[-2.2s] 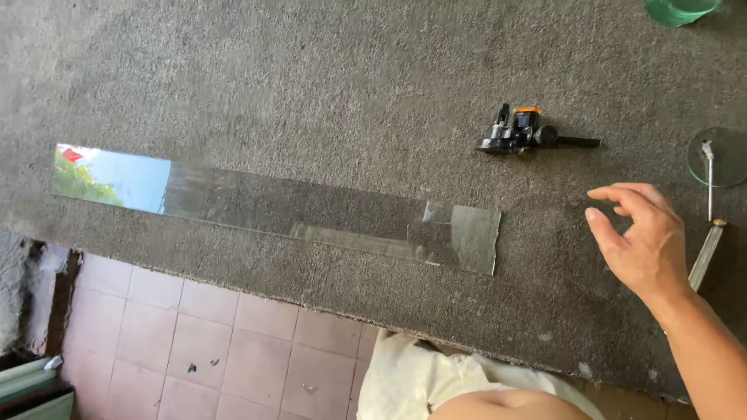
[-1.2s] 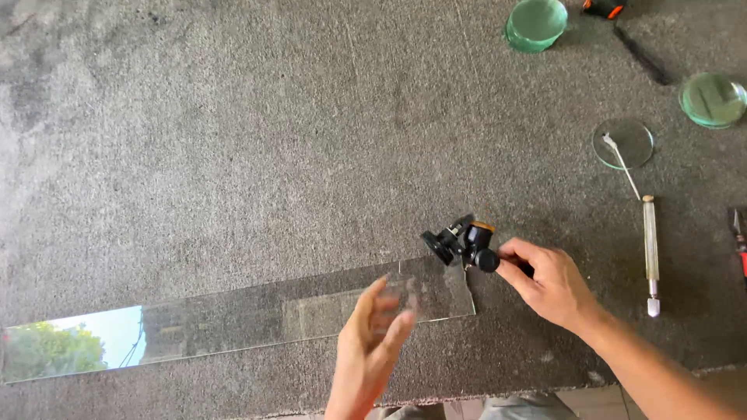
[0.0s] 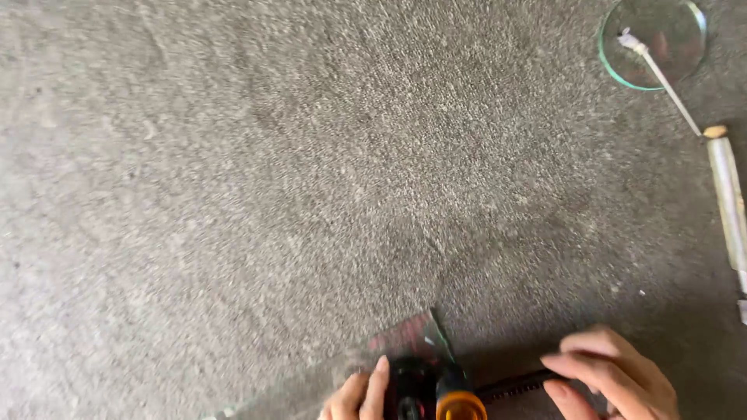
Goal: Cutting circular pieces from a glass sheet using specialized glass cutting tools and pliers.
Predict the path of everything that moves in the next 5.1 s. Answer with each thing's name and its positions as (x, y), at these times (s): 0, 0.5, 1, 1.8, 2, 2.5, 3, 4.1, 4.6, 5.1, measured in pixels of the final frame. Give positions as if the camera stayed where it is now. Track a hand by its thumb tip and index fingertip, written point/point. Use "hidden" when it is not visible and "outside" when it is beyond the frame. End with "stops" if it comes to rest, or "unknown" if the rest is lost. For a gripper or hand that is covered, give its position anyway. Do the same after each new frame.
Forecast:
black and orange circle glass cutter: (449, 397) (471, 408) (493, 419) outside outside outside outside outside outside outside
thin white oil swab: (661, 82) (661, 82) (661, 82) (661, 82) (661, 82) (661, 82) (661, 82) (661, 82) (726, 84) outside

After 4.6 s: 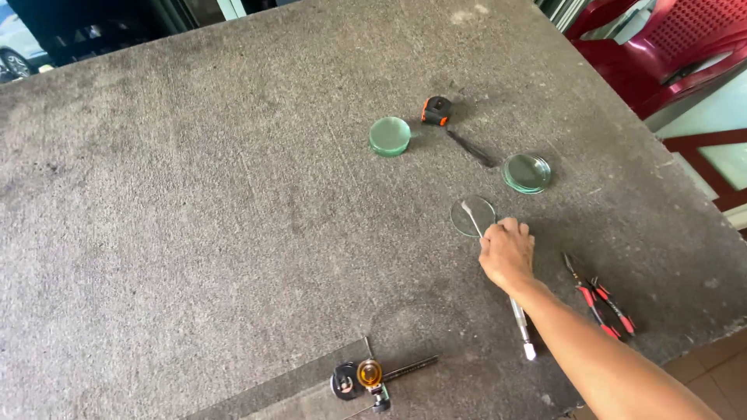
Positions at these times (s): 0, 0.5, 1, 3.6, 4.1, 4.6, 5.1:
long clear glass strip: (286, 394) (286, 394) (286, 394) (286, 394) (286, 394) (286, 394) outside
thin white oil swab: (475, 224) (580, 306) (701, 341) hidden hidden hidden outside
right hand: (485, 244)/(491, 240) (609, 340)/(608, 350) (711, 381)/(701, 376) (614, 291)/(612, 292) (595, 356)/(590, 354) unknown

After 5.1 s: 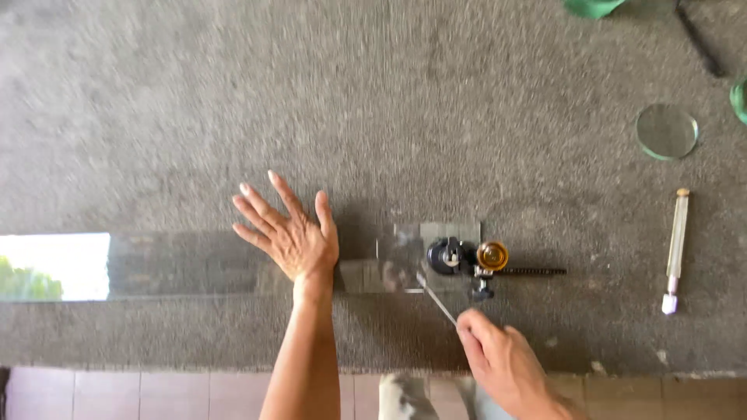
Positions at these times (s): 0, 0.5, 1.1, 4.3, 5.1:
black and orange circle glass cutter: (479, 260) (479, 260) (479, 260) (478, 323) (457, 267)
long clear glass strip: (239, 264) (255, 263) (277, 271) stops
thin white oil swab: (439, 302) (498, 311) (493, 316) (664, 143) (664, 143)
left hand: (324, 195)/(272, 175) (350, 202)/(303, 181) (354, 202)/(306, 184) unknown
right hand: (467, 336)/(468, 335) (512, 352)/(515, 346) (512, 355)/(513, 350) (540, 321)/(552, 321) (476, 284)/(483, 270)

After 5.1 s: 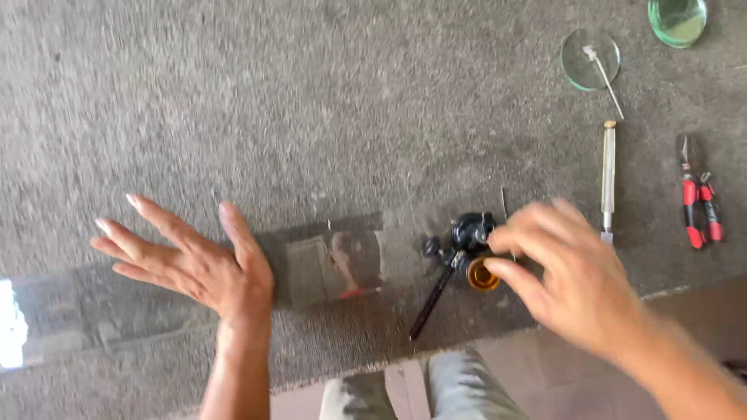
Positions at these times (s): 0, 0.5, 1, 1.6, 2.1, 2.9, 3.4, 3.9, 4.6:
black and orange circle glass cutter: (467, 254) (463, 258) (507, 219) (512, 240) (488, 289) (406, 139) (334, 128) stops
pen-style glass cutter: (608, 181) (608, 181) (608, 181) (608, 181) (608, 181) (623, 225) (527, 294) (526, 286) (574, 316)
left hand: (239, 211)/(144, 200) (252, 196)/(158, 188) (255, 196)/(155, 187) (266, 187)/(169, 171) (495, 313)/(493, 266) (430, 167)/(416, 149) (346, 171)/(274, 124) (314, 207)/(242, 172) (322, 207)/(256, 178)
right hand: (492, 271)/(500, 255) (445, 301)/(398, 267) (519, 190)/(564, 141) (549, 255)/(602, 235) (484, 294)/(490, 268) (616, 249)/(633, 257) (545, 328)/(550, 323) (534, 323)/(541, 316) (532, 302)/(527, 288)

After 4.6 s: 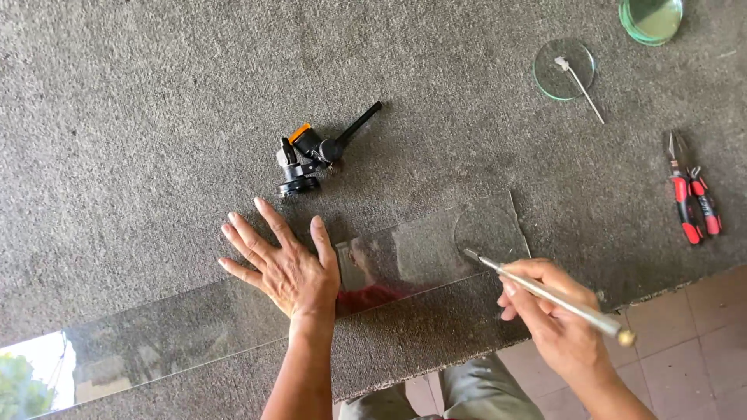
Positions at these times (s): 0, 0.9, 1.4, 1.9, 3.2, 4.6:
pen-style glass cutter: (549, 295) (502, 253) (490, 255) (500, 269) (563, 298) (585, 299)
left hand: (315, 220)/(256, 203) (318, 219)/(258, 200) (319, 216)/(258, 198) (319, 215)/(257, 197) (320, 209)/(256, 192) (418, 261)/(434, 260)
right hand: (513, 285)/(509, 273) (475, 231)/(483, 232) (466, 228)/(480, 237) (474, 239)/(487, 248) (521, 276)/(531, 281) (549, 291)/(541, 302)

